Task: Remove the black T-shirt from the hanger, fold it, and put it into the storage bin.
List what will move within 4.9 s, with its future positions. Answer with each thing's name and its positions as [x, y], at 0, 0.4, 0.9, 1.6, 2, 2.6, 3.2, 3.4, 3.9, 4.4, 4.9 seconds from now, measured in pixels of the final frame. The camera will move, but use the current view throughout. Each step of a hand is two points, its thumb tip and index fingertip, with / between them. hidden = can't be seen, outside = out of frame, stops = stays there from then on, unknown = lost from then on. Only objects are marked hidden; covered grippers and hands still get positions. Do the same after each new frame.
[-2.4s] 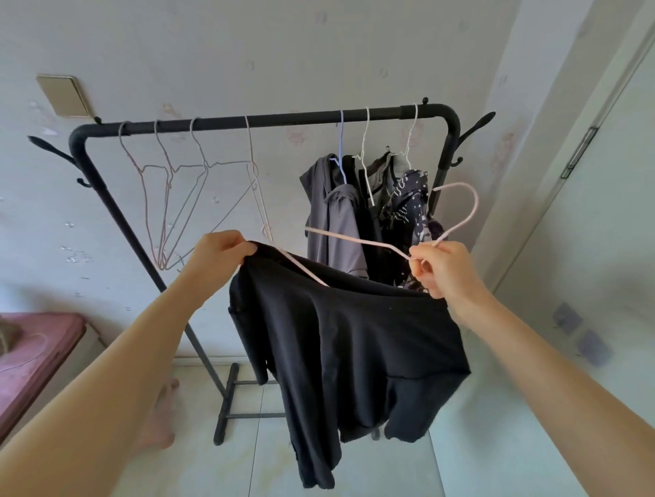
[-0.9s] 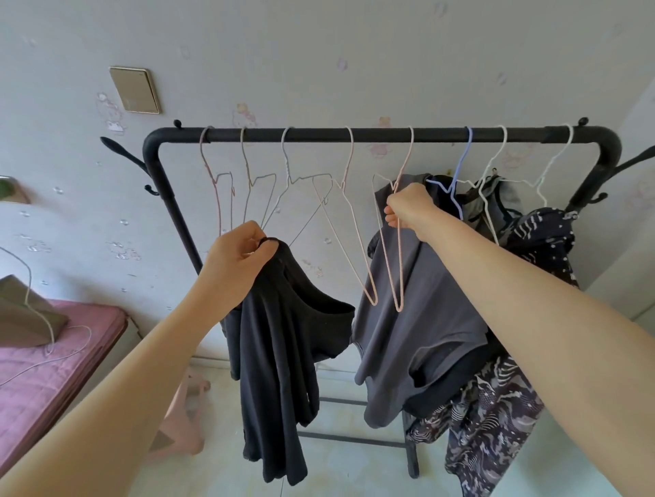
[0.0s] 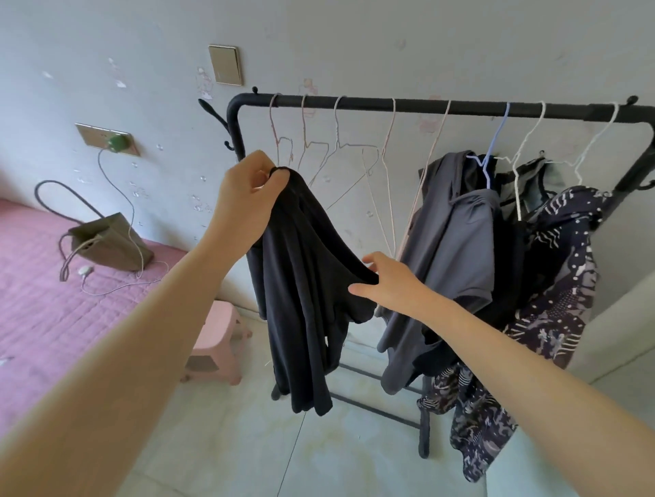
black T-shirt: [305, 287] [278, 375] outside hidden hidden hidden hidden hidden hidden hidden hidden
left hand: [282, 171]/[271, 184] [148, 283]/[153, 302] unknown
right hand: [349, 285]/[360, 261] [340, 295]/[348, 304] [79, 408]/[66, 415] unknown

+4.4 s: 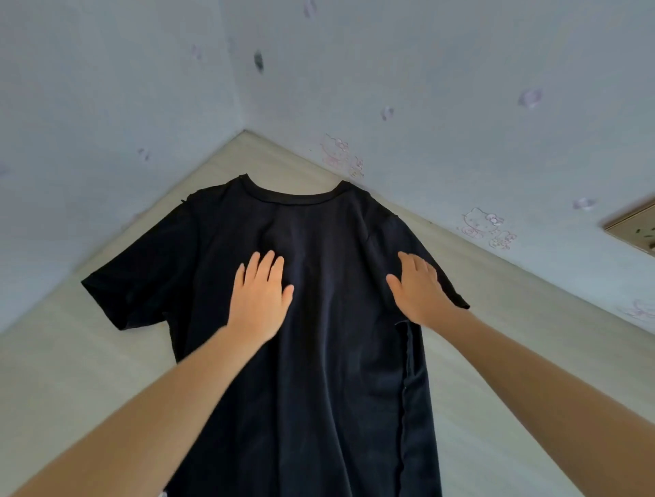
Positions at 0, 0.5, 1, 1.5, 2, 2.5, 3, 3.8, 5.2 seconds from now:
black T-shirt: [307, 343] [317, 356] [313, 378] [335, 379] [298, 389] [296, 401] [306, 417] [305, 419] [311, 350]
left hand: [288, 285]/[276, 257] [309, 325]/[296, 293] [440, 362]/[406, 346] [432, 356]/[429, 357] [334, 365]/[339, 371] [370, 417]/[344, 400] [368, 496]/outside outside [222, 341]/[217, 341]
right hand: [390, 275]/[405, 253] [433, 287]/[433, 261] [434, 254]/[444, 243] [458, 243]/[468, 257] [371, 220]/[364, 224] [353, 336]/[326, 345] [343, 362]/[336, 361] [319, 359]/[313, 354] [348, 233]/[334, 221]

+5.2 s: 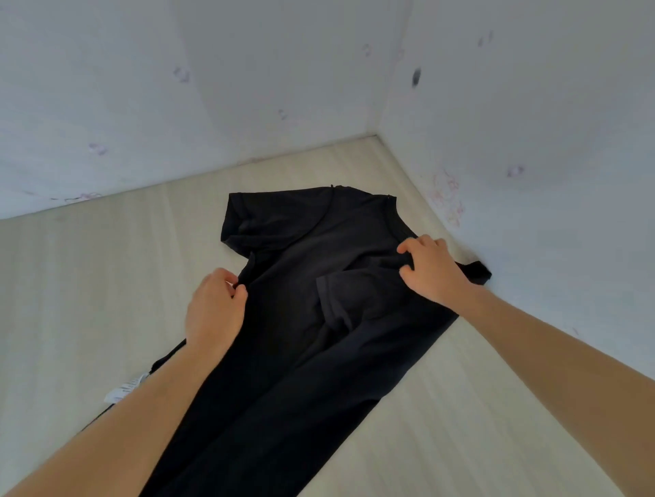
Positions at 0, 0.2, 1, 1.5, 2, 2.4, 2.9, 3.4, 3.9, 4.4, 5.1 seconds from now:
black T-shirt: [302, 343] [302, 334] [259, 310] [250, 322] [262, 318] [262, 312] [237, 324] [244, 333] [230, 343] [206, 343] [225, 347]
left hand: [239, 282]/[237, 280] [247, 267]/[234, 269] [214, 227]/[218, 225] [266, 302]/[267, 288] [287, 238]/[279, 240] [252, 188]/[247, 184] [311, 307]/[307, 303] [251, 291]/[255, 278] [126, 344]/[108, 327] [67, 394]/[49, 398] [57, 395]/[62, 398]
right hand: [405, 266]/[400, 249] [359, 220]/[359, 209] [317, 177]/[317, 179] [384, 245]/[363, 240] [334, 210]/[337, 223] [338, 149]/[316, 140] [371, 262]/[358, 262] [352, 231]/[360, 219] [206, 303]/[202, 278] [201, 309]/[189, 301] [267, 374]/[241, 347]

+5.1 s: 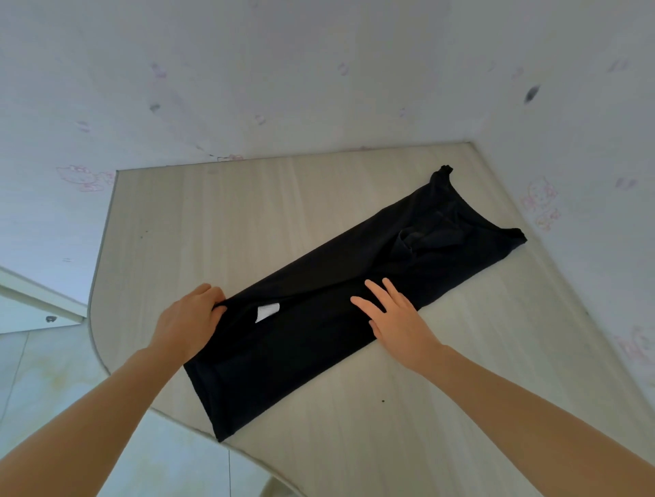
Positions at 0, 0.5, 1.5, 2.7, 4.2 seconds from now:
black T-shirt: [343, 292] [340, 313] [301, 366] [361, 315] [273, 405]
left hand: [222, 300]/[223, 304] [218, 334]/[217, 336] [176, 420]/[198, 382] [280, 339]/[281, 329] [252, 292]/[259, 283]
right hand: [374, 321]/[356, 295] [401, 370]/[387, 329] outside [361, 413]/[364, 419] [404, 422]/[400, 408]

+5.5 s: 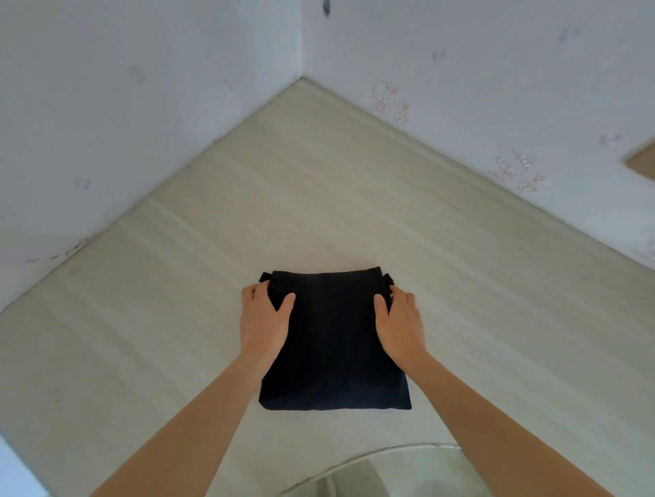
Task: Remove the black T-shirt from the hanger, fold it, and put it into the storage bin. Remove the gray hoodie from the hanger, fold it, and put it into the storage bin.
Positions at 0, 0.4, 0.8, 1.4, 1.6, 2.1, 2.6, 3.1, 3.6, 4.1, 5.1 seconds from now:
black T-shirt: [333, 340] [342, 396] [422, 495] outside outside outside outside outside outside stops
left hand: [290, 291]/[270, 280] [310, 322]/[309, 327] [390, 383]/[391, 397] outside outside outside outside outside outside outside unknown
right hand: [379, 294]/[390, 285] [402, 354]/[389, 363] [497, 467]/[470, 471] outside outside outside outside outside outside outside unknown

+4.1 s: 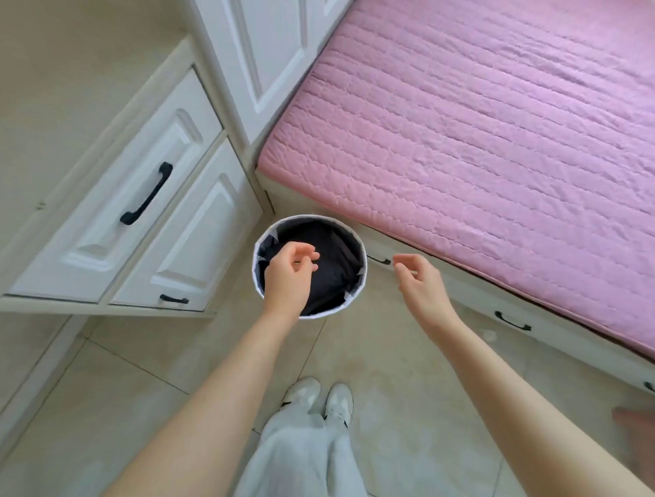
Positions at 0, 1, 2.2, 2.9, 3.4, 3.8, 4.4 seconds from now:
left hand: [304, 260]/[317, 252] outside unknown
right hand: [399, 264]/[392, 258] outside unknown

